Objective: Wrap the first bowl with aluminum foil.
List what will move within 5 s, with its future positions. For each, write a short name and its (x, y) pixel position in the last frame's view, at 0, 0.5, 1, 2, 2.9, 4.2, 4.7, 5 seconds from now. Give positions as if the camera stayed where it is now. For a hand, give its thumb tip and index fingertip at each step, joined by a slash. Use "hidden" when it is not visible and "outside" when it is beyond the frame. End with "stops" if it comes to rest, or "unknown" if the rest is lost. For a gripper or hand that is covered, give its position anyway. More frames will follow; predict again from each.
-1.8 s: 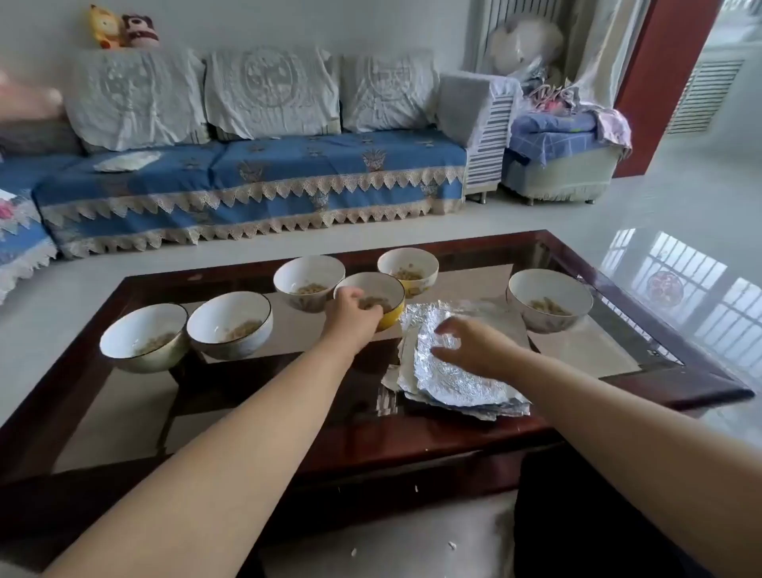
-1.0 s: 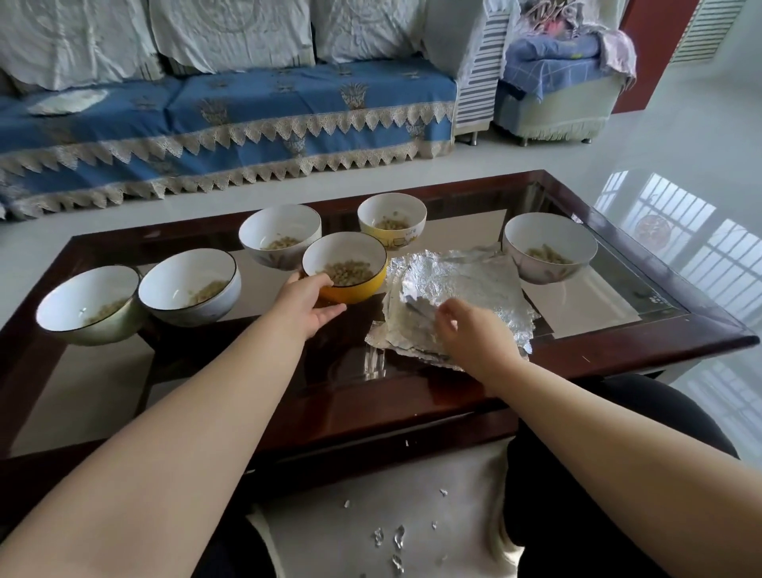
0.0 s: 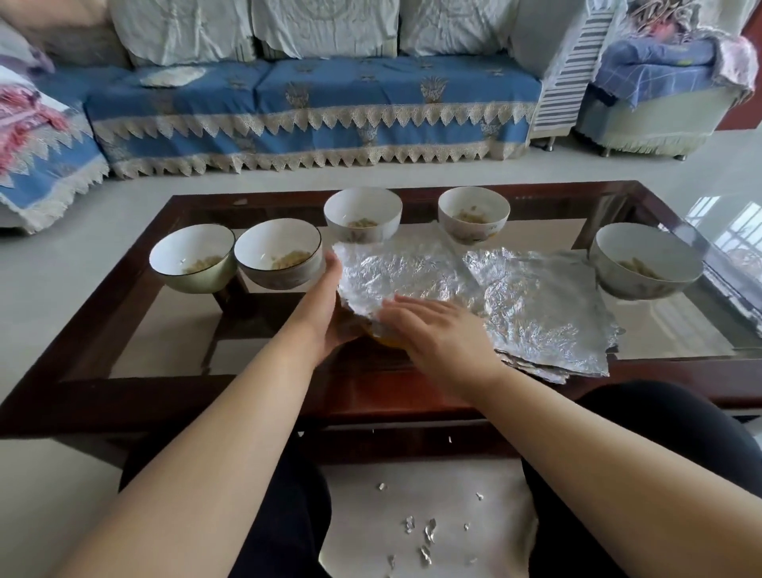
aluminum foil sheet: (402, 272) (405, 290) (417, 289) (403, 292) (405, 301) (407, 304) (401, 299) (410, 299)
left hand: (337, 249)/(367, 275) (361, 292)/(346, 289) (430, 303)/(412, 261) (409, 294)/(409, 272) (407, 292)/(402, 251) (415, 350)/(399, 260) (420, 315)/(388, 255) (430, 304)/(409, 259)
right hand: (387, 325)/(382, 311) (442, 275)/(457, 276) (444, 291)/(455, 276) (411, 286)/(403, 253) (410, 277)/(401, 253) (416, 345)/(418, 263) (407, 351)/(417, 260) (416, 321)/(425, 256)

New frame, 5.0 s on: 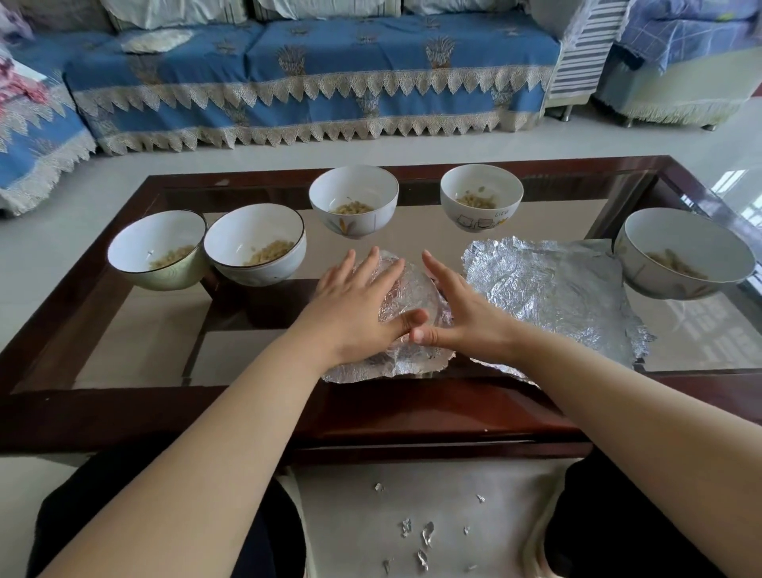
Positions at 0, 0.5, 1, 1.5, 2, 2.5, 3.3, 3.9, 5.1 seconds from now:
left hand: (425, 313)/(402, 254) (430, 326)/(417, 266) (429, 326)/(416, 267) (428, 325)/(416, 266) (428, 322)/(412, 265) (429, 314)/(401, 260) (432, 321)/(409, 261) stops
right hand: (407, 334)/(422, 251) (424, 284)/(421, 283) (430, 281)/(421, 291) (428, 284)/(422, 296) (440, 280)/(427, 281) (418, 273)/(411, 273) (424, 289)/(416, 293) (428, 290)/(420, 310) (433, 302)/(425, 295)

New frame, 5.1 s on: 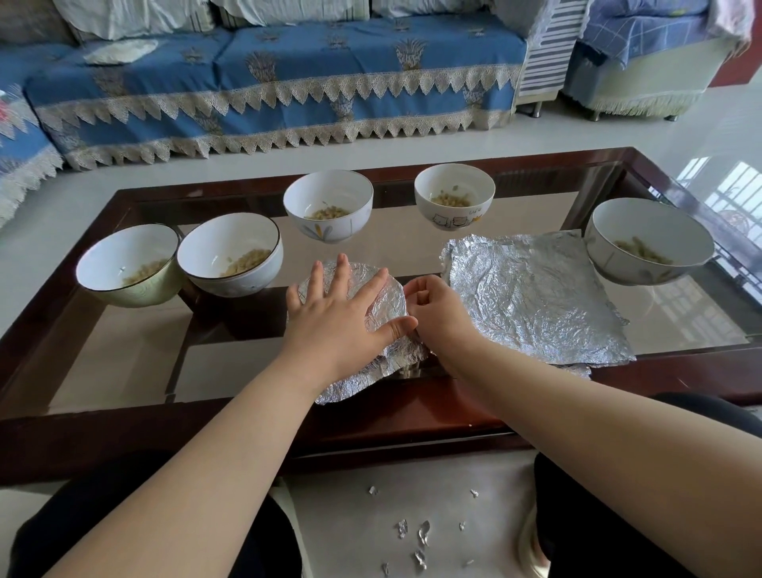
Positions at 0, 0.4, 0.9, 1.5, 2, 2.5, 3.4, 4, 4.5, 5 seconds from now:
aluminum foil sheet: (371, 316) (366, 316) (357, 317) (358, 316) (359, 313) (360, 312) (360, 312) (360, 313) (360, 313) (354, 310)
left hand: (411, 317)/(384, 264) (409, 313)/(379, 262) (404, 306)/(368, 263) (407, 316)/(372, 264) (405, 316)/(372, 264) (406, 314)/(371, 263) (405, 313)/(369, 263) (406, 311)/(369, 263) (406, 311)/(368, 262) (402, 307)/(360, 260)
right hand: (412, 302)/(403, 295) (414, 305)/(393, 284) (394, 286)/(390, 288) (388, 298)/(372, 298) (391, 299)/(379, 301) (388, 300)/(369, 300) (391, 303)/(387, 311) (388, 308)/(385, 309) (395, 311)/(392, 309) (402, 307)/(383, 282)

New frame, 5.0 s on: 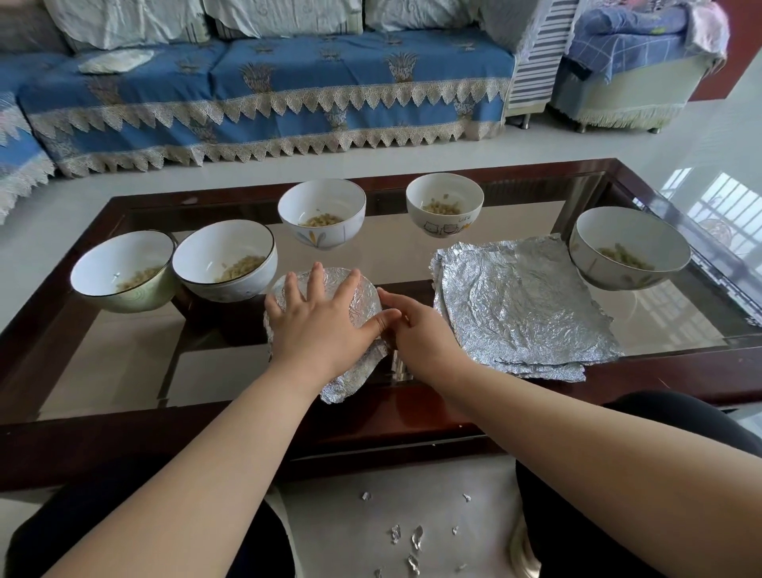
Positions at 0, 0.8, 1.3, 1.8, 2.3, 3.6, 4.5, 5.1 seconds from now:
left hand: (393, 310)/(353, 266) (378, 331)/(320, 266) (385, 335)/(337, 273) (386, 336)/(339, 275) (385, 338)/(339, 276) (401, 312)/(340, 269) (400, 311)/(339, 269) (400, 310)/(356, 269)
right hand: (394, 312)/(375, 287) (376, 288)/(378, 305) (379, 293)/(359, 306) (382, 301)/(372, 308) (377, 299)/(376, 316) (386, 297)/(382, 300) (390, 298)/(378, 305) (393, 309)/(393, 298)

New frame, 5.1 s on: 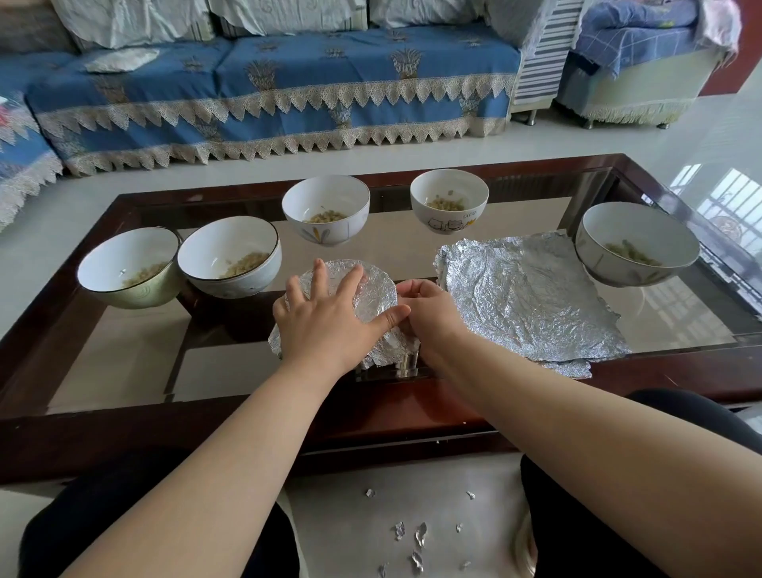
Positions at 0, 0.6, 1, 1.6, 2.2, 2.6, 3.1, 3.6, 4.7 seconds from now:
left hand: (404, 305)/(360, 264) (395, 315)/(348, 269) (396, 322)/(362, 265) (395, 319)/(360, 266) (397, 317)/(358, 266) (398, 317)/(357, 266) (402, 309)/(354, 265) (388, 288)/(355, 264) (395, 315)/(351, 267)
right hand: (397, 305)/(397, 294) (387, 282)/(393, 289) (388, 293)/(385, 297) (391, 303)/(381, 304) (391, 292)/(380, 315) (389, 302)/(385, 312) (399, 294)/(402, 284) (380, 289)/(385, 296) (390, 294)/(386, 308)

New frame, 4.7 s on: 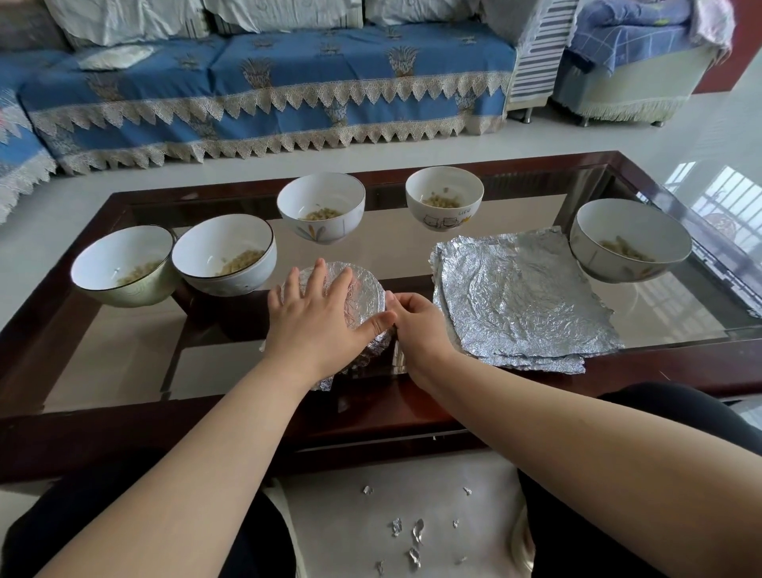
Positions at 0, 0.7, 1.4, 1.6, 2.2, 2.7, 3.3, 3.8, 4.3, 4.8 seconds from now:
left hand: (390, 312)/(347, 264) (393, 308)/(344, 263) (377, 311)/(316, 265) (377, 310)/(326, 262) (375, 311)/(335, 266) (379, 306)/(335, 266) (385, 300)/(337, 267) (386, 329)/(351, 273) stops
right hand: (385, 291)/(381, 305) (406, 300)/(397, 288) (369, 287)/(366, 295) (375, 293)/(367, 294) (376, 287)/(375, 301) (377, 303)/(377, 299) (370, 285)/(376, 298) (375, 283)/(373, 296) (379, 295)/(376, 294) (384, 296)/(371, 306)

